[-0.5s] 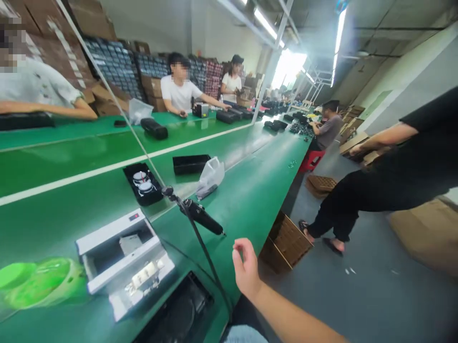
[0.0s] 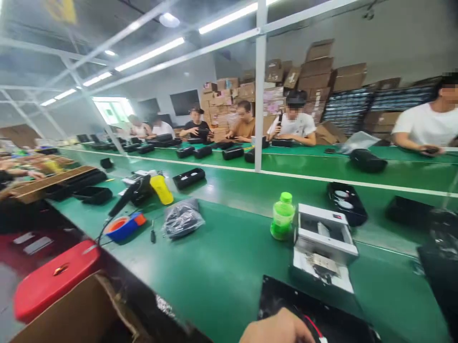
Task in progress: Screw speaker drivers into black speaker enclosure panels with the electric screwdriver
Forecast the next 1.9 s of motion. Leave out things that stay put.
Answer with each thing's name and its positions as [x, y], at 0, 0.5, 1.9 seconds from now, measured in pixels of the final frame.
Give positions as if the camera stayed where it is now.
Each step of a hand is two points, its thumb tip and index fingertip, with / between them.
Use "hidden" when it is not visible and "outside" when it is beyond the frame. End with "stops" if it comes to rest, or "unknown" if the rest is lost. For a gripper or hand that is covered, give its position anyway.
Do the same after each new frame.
black speaker enclosure panel: [318, 314] [318, 314] [302, 334]
round silver speaker driver: hidden outside [335, 338]

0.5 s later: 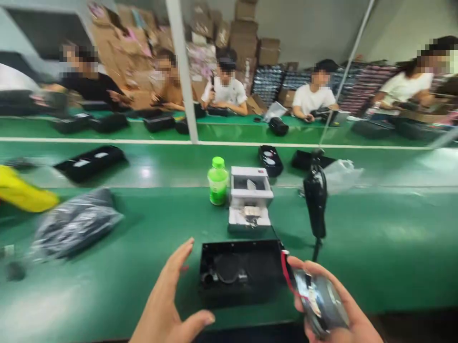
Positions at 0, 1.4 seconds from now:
round silver speaker driver: [320, 301] [263, 266]
left hand: [211, 300]/[191, 247] [225, 299]/[210, 241]
right hand: [327, 325]/[311, 269] [271, 277]/[260, 260]

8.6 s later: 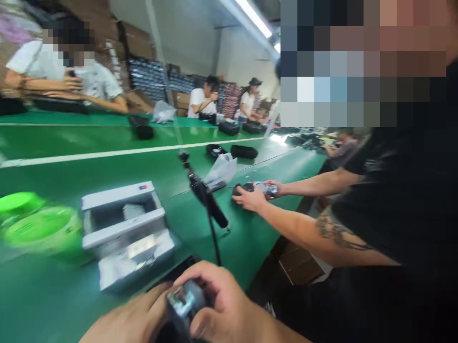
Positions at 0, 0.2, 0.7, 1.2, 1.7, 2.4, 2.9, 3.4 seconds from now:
black speaker enclosure panel: [168, 286] outside outside outside outside outside outside hidden
round silver speaker driver: hidden [158, 312] [168, 307] [176, 303] [182, 301] [172, 312] [173, 308] [176, 308]
round silver speaker driver: [186, 305] [162, 332] outside outside outside outside outside hidden
left hand: [182, 308]/[184, 291] outside/[115, 321] outside outside outside outside outside unknown
right hand: outside/[177, 288] outside/[170, 302] outside outside/[132, 335] [190, 313]/[186, 301] [176, 327]/[168, 312] [179, 321]/[169, 305] [178, 319]/[172, 307]

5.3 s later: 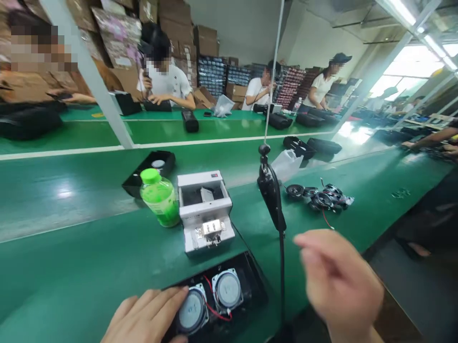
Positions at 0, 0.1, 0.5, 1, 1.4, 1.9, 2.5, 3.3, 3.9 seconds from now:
black electric screwdriver: [271, 197] [271, 197] [280, 191] [255, 192] [221, 194] [254, 236] [234, 231] [222, 234] [236, 228]
black speaker enclosure panel: hidden hidden hidden [168, 323] [168, 326] [171, 326] [166, 313] [167, 322] [168, 322]
right hand: [288, 251]/[285, 235] [291, 221]/[296, 201] [279, 195]/[267, 183] unknown

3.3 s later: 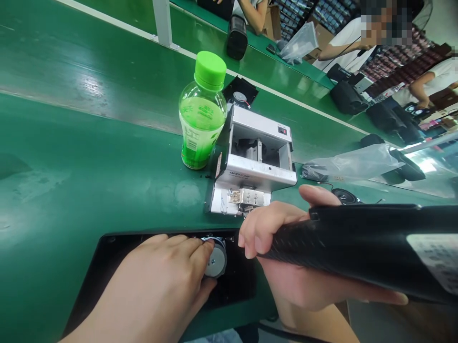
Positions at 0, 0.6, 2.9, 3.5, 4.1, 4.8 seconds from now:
black electric screwdriver: [354, 246] [401, 255] hidden [392, 273] [380, 280] outside
black speaker enclosure panel: [170, 280] [170, 277] [172, 327] [171, 282] [171, 269] [171, 276]

